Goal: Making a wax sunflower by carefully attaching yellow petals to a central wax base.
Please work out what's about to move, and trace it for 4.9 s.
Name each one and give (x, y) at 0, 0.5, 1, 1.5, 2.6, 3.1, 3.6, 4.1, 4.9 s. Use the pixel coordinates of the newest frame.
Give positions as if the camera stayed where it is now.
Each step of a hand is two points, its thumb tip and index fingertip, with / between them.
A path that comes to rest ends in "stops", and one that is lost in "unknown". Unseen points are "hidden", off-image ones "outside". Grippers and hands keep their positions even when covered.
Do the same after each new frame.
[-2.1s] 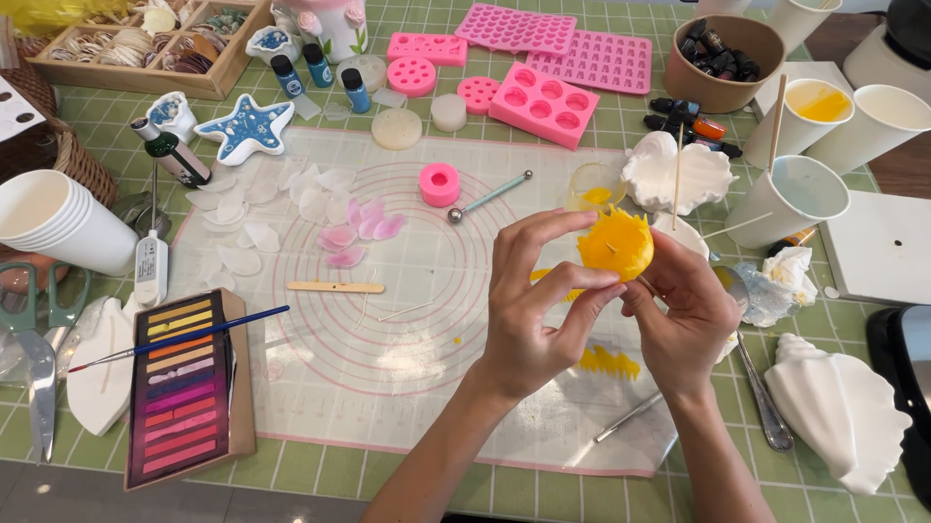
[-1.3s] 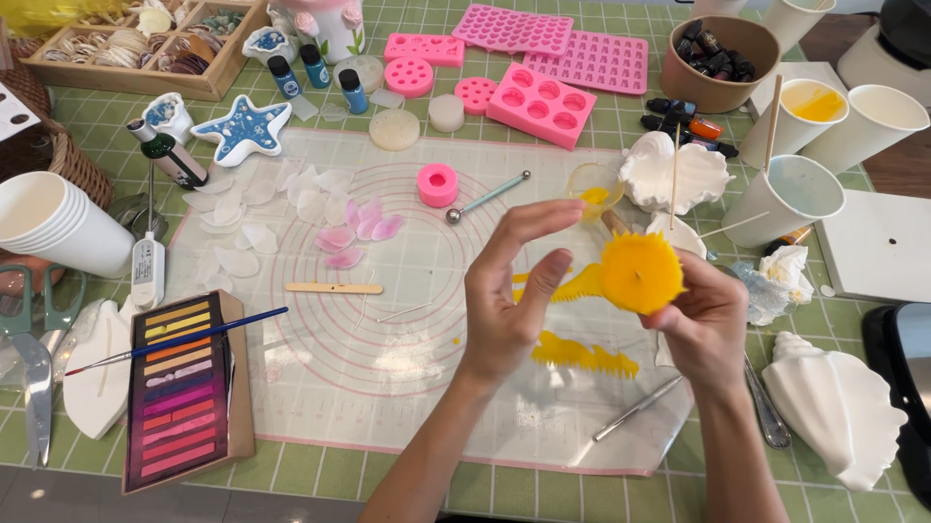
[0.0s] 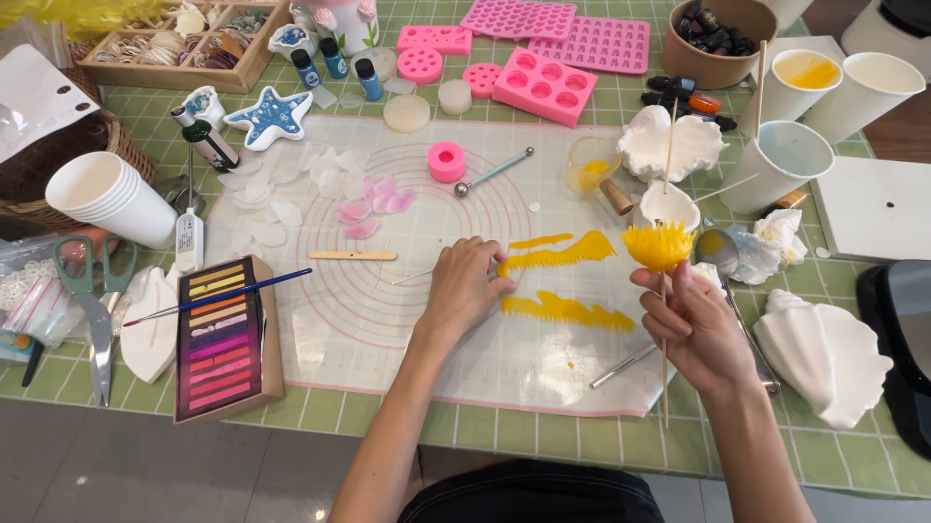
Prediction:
yellow wax sunflower on a wooden skewer: (658, 247) (679, 261) (703, 253) (628, 261) (743, 218) (712, 201) (743, 193) (740, 188) (783, 175)
fringed yellow wax petal strip: (564, 254) (564, 254) (564, 252) (563, 251) (593, 234) (613, 240) (629, 246) (633, 244) (662, 233)
left hand: (511, 288)/(501, 269) (501, 242)/(497, 247) (503, 249)/(499, 250) (504, 267)/(512, 250) (583, 196)/(589, 195) (644, 166)/(639, 169) (638, 163)/(650, 131) (634, 189)/(664, 126) (603, 147)/(591, 138)
right hand: (689, 261)/(648, 265) (708, 275)/(664, 265) (733, 265)/(670, 250) (651, 283)/(629, 291) (694, 219)/(683, 223) (625, 220)/(645, 205) (650, 218)/(691, 223) (646, 210)/(688, 220) (681, 192)/(733, 209)

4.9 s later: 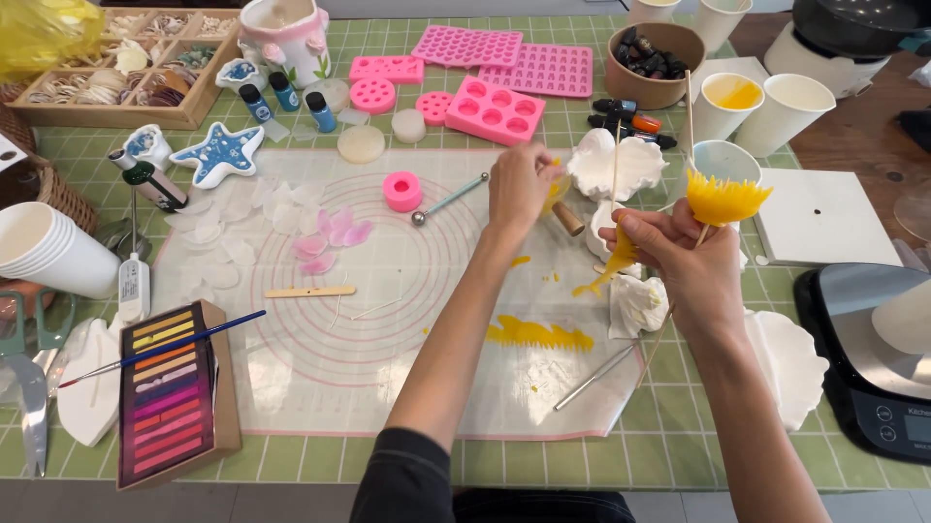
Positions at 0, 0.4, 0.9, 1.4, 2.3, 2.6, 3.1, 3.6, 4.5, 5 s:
yellow wax sunflower on a wooden skewer: (724, 200) (741, 188) (766, 199) (667, 245) (669, 223) (677, 212) (700, 204) (646, 219) (528, 228) (515, 279)
fringed yellow wax petal strip: (620, 254) (628, 246) (608, 257) (551, 281) (590, 244) (596, 228) (623, 234) (571, 241) (406, 247) (434, 304)
left hand: (559, 170)/(547, 162) (559, 180)/(554, 173) (574, 268)/(579, 261) (568, 277)/(571, 280) (589, 230)/(584, 228) (596, 207)/(595, 208) (574, 161)/(575, 150) (585, 227)/(571, 213) (410, 235)/(422, 223) (459, 297)/(464, 281)
right hand: (633, 218)/(682, 233) (648, 205)/(698, 224) (687, 220)/(718, 234) (623, 252)/(594, 231) (610, 228)/(591, 237) (617, 214)/(599, 220) (658, 199)/(626, 200) (611, 214)/(591, 203) (532, 259)/(513, 250) (540, 292)/(490, 308)

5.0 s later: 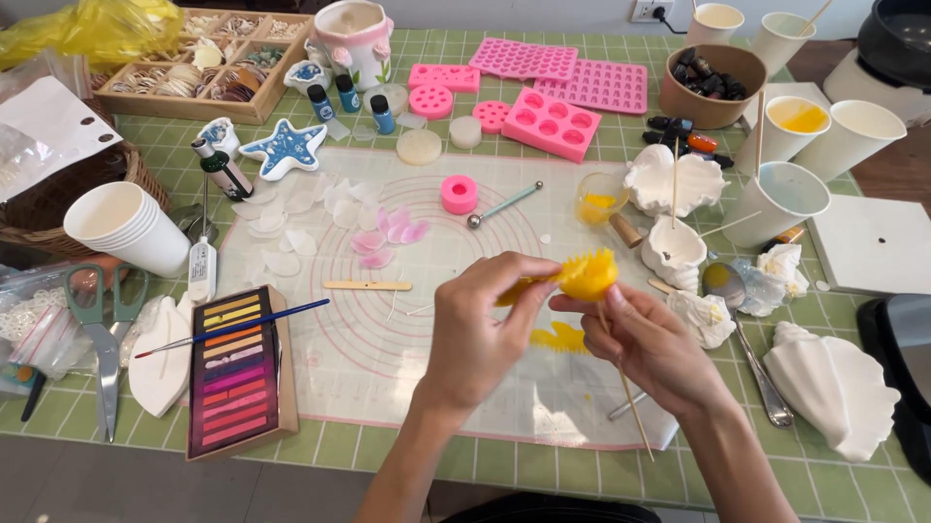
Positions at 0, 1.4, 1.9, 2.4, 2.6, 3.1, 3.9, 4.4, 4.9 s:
yellow wax sunflower on a wooden skewer: (588, 275) (595, 281) (621, 292) (675, 370) (681, 367) (680, 344) (668, 340) (662, 325) (654, 321)
fringed yellow wax petal strip: (524, 288) (544, 314) (569, 321) (608, 347) (626, 359) (681, 395) (597, 388) (593, 371) (593, 364)
left hand: (548, 283)/(554, 267) (584, 311)/(579, 278) (608, 345)/(608, 302) (667, 425)/(669, 381) (657, 430)/(677, 410) (664, 418)/(662, 400) (670, 411)/(670, 370) (668, 382)/(667, 358) (666, 376)/(667, 352)
right hand: (613, 288)/(561, 301) (616, 298)/(590, 275) (645, 311)/(618, 271) (691, 408)/(671, 324) (671, 408)/(679, 322) (715, 418)/(674, 300) (696, 386)/(669, 299) (688, 367)/(667, 289) (681, 357)/(658, 285)

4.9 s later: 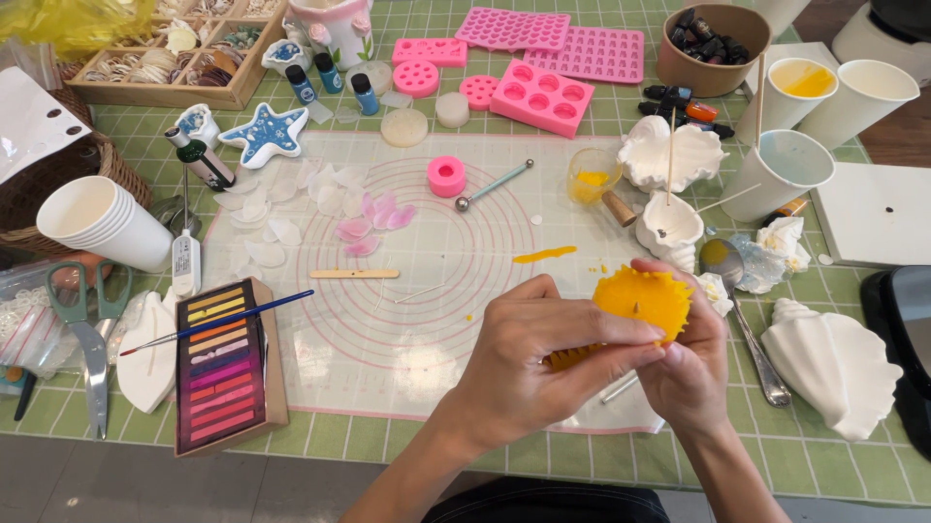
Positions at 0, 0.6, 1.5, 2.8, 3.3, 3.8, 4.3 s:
yellow wax sunflower on a wooden skewer: (642, 305) (627, 284) (640, 291) (633, 274) (656, 287) (677, 322) (661, 318)
fringed yellow wax petal strip: (573, 354) (569, 325) (574, 339) hidden hidden (612, 347) (604, 350)
left hand: (651, 366)/(652, 341) (622, 329)/(623, 292) (637, 342)/(631, 320) (634, 316)/(623, 280) (646, 321)/(646, 285) (671, 386)/(650, 322) (666, 382)/(639, 350)
right hand: (670, 342)/(649, 265) (666, 317)/(611, 269) (686, 315)/(624, 276) (655, 291)/(613, 263) (680, 315)/(634, 265) (691, 339)/(660, 292) (694, 364)/(652, 283)

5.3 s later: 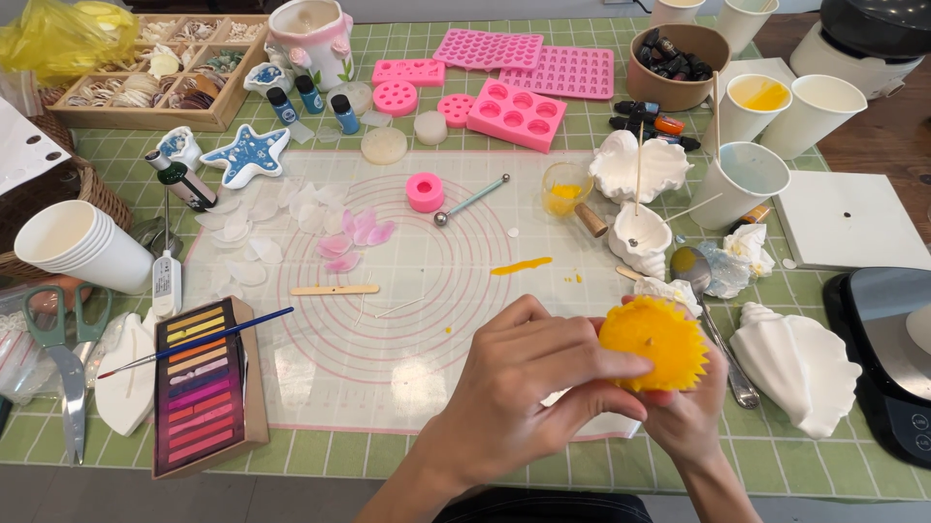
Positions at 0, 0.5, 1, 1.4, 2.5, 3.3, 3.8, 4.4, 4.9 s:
yellow wax sunflower on a wooden skewer: (652, 346) (670, 381) (661, 374) (670, 379) (665, 353) (661, 321) (661, 325) (600, 224) (584, 215)
fringed yellow wax petal strip: hidden hidden (566, 376) (576, 377) (600, 382) hidden hidden hidden hidden
left hand: (637, 419)/(636, 366) (642, 443)/(645, 425) (663, 456)/(641, 417) (662, 447)/(654, 418) (640, 414)/(605, 380) (635, 373)/(600, 358) (636, 369)/(583, 356) (608, 283)/(610, 183) (612, 265)/(571, 153)
right hand: (656, 392)/(641, 307) (641, 395)/(656, 330) (638, 388)/(655, 324) (639, 406)/(675, 330) (683, 410)/(654, 300) (720, 377)/(658, 275) (681, 377)/(644, 279) (631, 232)/(575, 213) (633, 237)/(598, 208)

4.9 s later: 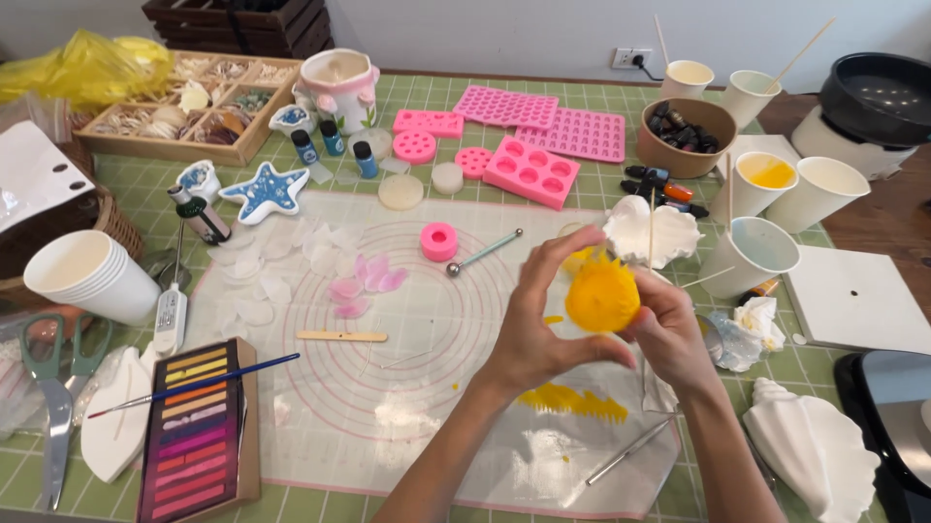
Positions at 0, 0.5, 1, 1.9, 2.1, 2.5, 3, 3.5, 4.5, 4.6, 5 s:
yellow wax sunflower on a wooden skewer: (602, 295) (606, 328) (625, 327) (649, 343) (700, 423) outside outside outside outside outside (713, 482)
left hand: (634, 354)/(595, 241) (634, 393)/(610, 275) (647, 385)/(628, 294) (652, 384)/(616, 310) (707, 500)/(682, 424) outside outside outside outside/(645, 513) outside/(641, 514) outside/(604, 424)
right hand: (650, 318)/(613, 283) (643, 344)/(599, 315) (674, 319)/(614, 297) (690, 381)/(648, 317) (727, 478)/(695, 357) outside/(717, 446) outside/(717, 498) outside/(724, 501) outside/(710, 480) outside/(709, 482) outside/(688, 456)

